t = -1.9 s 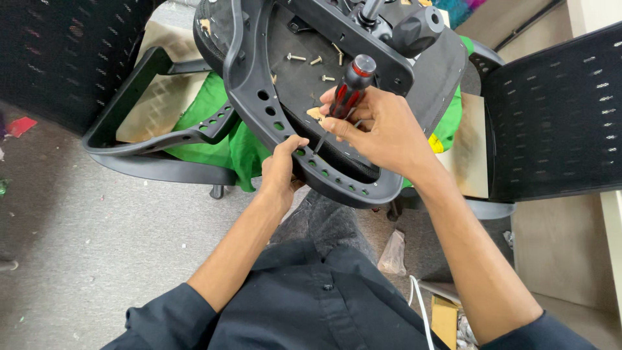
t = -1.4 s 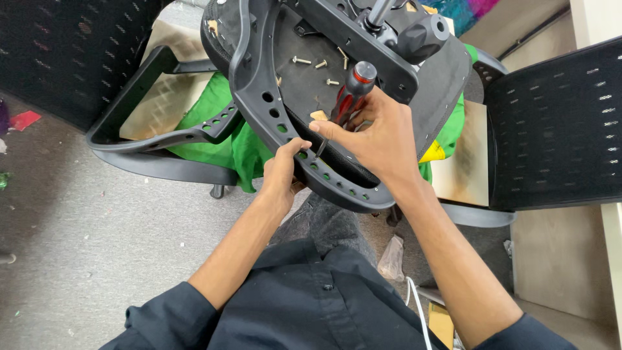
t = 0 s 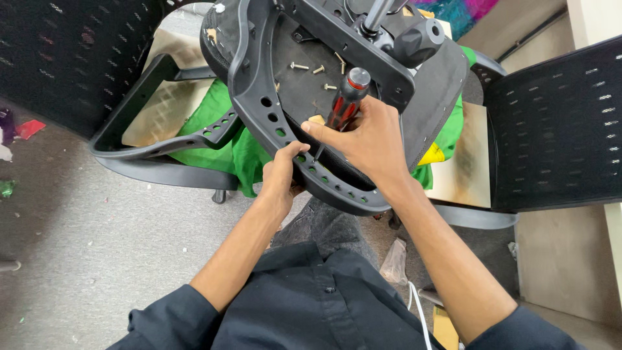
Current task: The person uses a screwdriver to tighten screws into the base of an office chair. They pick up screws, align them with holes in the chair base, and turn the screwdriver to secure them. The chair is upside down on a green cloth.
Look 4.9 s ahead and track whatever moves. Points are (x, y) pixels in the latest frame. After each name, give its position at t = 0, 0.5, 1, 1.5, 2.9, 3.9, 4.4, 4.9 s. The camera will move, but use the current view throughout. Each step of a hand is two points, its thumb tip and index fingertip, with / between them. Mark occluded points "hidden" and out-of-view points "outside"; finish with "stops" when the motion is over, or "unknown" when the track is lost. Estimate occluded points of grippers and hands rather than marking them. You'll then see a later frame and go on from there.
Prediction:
red and black screwdriver: (344, 107) (343, 103) (340, 103) (341, 107) (349, 109) (330, 117) (319, 110) (330, 119)
right hand: (309, 129)/(344, 129) (318, 134)/(318, 118) (309, 131)/(327, 122) (305, 127)/(324, 126) (310, 113)/(330, 115) (326, 78)/(328, 115) (327, 69)/(314, 111) (326, 97)/(321, 126)

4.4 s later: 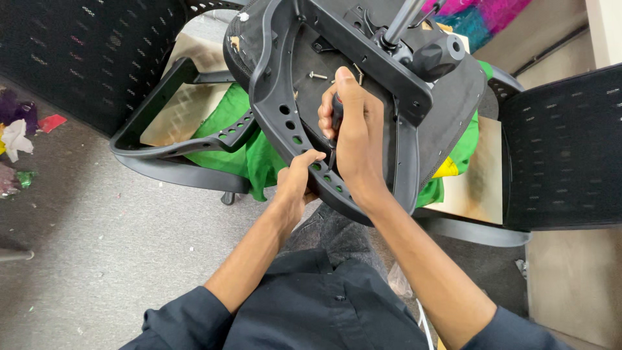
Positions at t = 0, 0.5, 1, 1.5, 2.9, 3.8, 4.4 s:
red and black screwdriver: (337, 119) (348, 128) (349, 119) (350, 129) (359, 125) (343, 125) (360, 125)
right hand: (348, 79)/(332, 119) (346, 106)/(339, 134) (376, 80)/(341, 112) (359, 101)/(334, 126) (369, 96)/(363, 133) (349, 90)/(331, 120) (381, 91)/(358, 123)

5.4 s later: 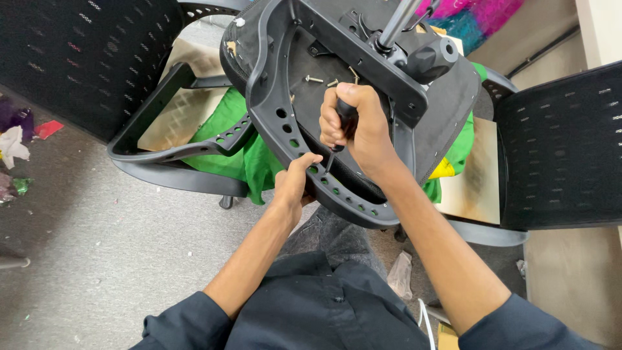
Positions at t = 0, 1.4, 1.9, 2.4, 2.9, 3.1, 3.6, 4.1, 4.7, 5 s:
red and black screwdriver: (344, 119) (343, 124) (338, 132) (346, 123) (344, 128) (344, 128) (345, 118) stops
right hand: (347, 88)/(344, 126) (338, 139)/(342, 126) (339, 119)/(371, 139) (357, 142)/(340, 122) (334, 144)/(364, 136) (338, 131)/(352, 120) (353, 133)/(350, 122) (342, 141)/(350, 122) (334, 133)/(351, 124) (349, 141)/(330, 119)

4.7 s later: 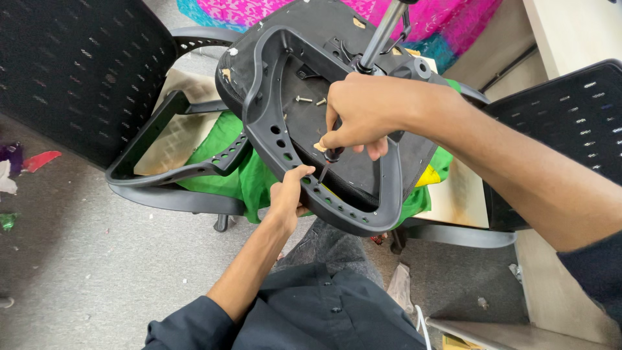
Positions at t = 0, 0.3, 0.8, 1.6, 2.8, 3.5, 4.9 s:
right hand: (329, 146)/(343, 138) (342, 153)/(325, 134) (339, 153)/(340, 145) (338, 161)/(322, 146) (339, 157)/(330, 146) (326, 145)/(333, 124) (336, 163)/(325, 143)

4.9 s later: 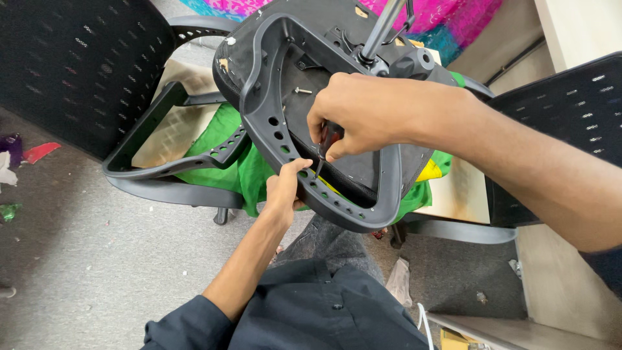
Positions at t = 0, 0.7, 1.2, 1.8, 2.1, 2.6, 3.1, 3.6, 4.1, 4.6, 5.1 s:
right hand: (333, 157)/(322, 137) (321, 140)/(320, 116) (346, 146)/(324, 135) (328, 151)/(365, 148) (329, 137)/(378, 145) (344, 152)/(318, 136) (329, 136)/(351, 139) (316, 132)/(342, 124) (335, 158)/(321, 138) (327, 146)/(339, 142) (344, 153)/(321, 134)

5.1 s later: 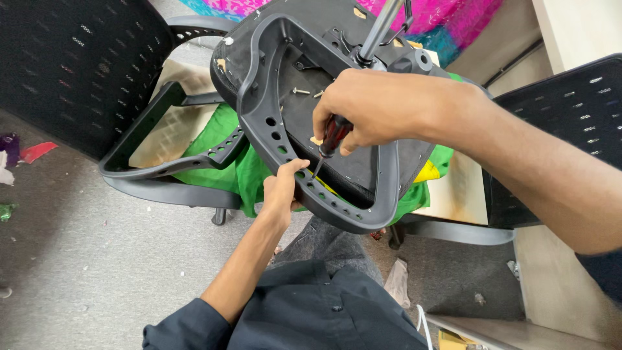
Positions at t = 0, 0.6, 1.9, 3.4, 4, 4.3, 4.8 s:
right hand: (343, 154)/(319, 134) (322, 143)/(334, 135) (320, 141)/(358, 140) (335, 155)/(317, 124) (325, 152)/(317, 137) (323, 140)/(327, 137) (347, 155)/(320, 138)

